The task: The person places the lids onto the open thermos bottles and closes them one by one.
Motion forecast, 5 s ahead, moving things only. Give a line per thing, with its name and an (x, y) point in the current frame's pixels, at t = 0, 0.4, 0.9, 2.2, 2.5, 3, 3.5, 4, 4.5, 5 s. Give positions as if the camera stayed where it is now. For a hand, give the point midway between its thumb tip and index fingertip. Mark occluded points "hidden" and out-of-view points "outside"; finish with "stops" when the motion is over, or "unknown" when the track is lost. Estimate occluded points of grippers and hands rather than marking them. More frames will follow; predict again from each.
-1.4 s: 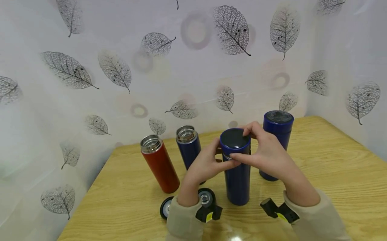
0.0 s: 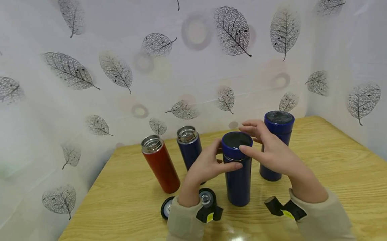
right hand: (240, 136) (238, 137) (235, 139) (235, 139) (234, 139) (236, 134) (237, 138) (235, 133) (237, 138) (234, 143)

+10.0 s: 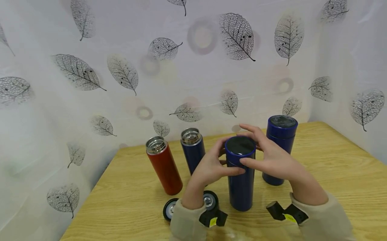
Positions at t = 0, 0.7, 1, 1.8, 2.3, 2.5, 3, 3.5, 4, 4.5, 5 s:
right hand: (240, 142) (236, 143) (238, 143) (234, 145) (236, 144) (235, 145) (230, 145) (234, 144) (230, 143) (226, 145) (226, 144)

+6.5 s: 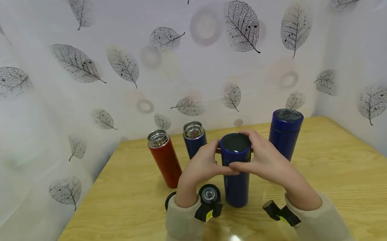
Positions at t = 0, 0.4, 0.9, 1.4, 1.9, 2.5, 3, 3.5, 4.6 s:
blue thermos bottle: (236, 183) (240, 167) (240, 161) (239, 160) stops
blue thermos lid: (236, 147) (240, 133) (241, 127) (240, 127) (235, 125) stops
right hand: (235, 148) (242, 133) (244, 128) (244, 126) (245, 126) (247, 128) (225, 135) (208, 145) (194, 196)

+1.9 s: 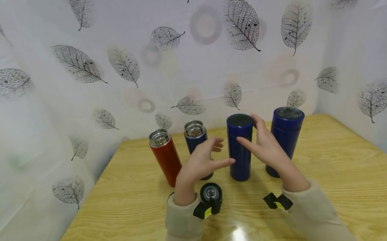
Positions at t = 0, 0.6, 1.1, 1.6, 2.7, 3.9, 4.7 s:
dark blue thermos bottle: (195, 146) (195, 146) (195, 146) (195, 146) (195, 146) (198, 155) (196, 154)
blue thermos lid: (211, 194) (211, 194) (211, 194) (211, 194) (210, 198) (207, 199) (218, 152)
left hand: (229, 149) (220, 144) (192, 149) (186, 149) (187, 148) (190, 139) (193, 136)
right hand: (245, 125) (247, 126) (225, 133) (209, 143) (196, 194) (207, 204) (211, 154)

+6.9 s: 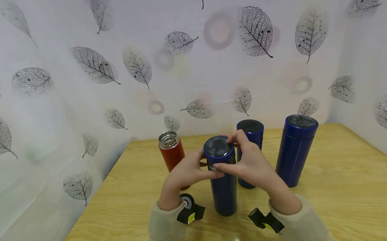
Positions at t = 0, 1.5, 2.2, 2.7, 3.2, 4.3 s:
right hand: (221, 155) (222, 150) (220, 150) (217, 147) (217, 149) (220, 147)

